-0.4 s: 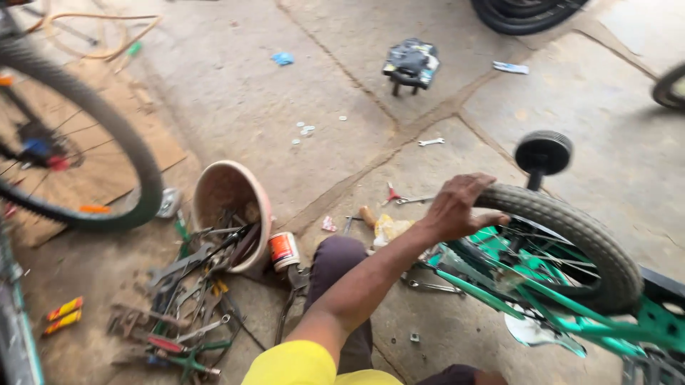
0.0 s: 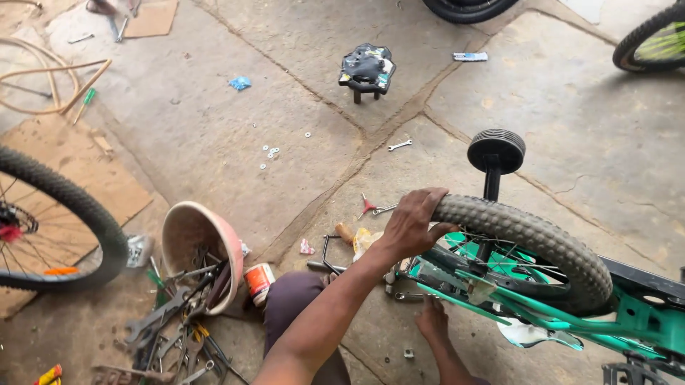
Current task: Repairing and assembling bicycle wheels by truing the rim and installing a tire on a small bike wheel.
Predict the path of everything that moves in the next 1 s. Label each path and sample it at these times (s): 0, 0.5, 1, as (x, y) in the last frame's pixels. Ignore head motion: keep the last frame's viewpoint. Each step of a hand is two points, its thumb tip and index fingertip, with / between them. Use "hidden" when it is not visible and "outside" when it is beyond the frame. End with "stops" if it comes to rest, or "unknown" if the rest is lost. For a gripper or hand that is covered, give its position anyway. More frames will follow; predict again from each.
silver wrench: (418, 297) (428, 295) (456, 326)
left hand: (456, 230)/(444, 189) (462, 231)/(451, 188) (465, 238)/(453, 203)
right hand: (416, 312)/(426, 291) (422, 293)/(426, 278) (427, 336)/(428, 337)

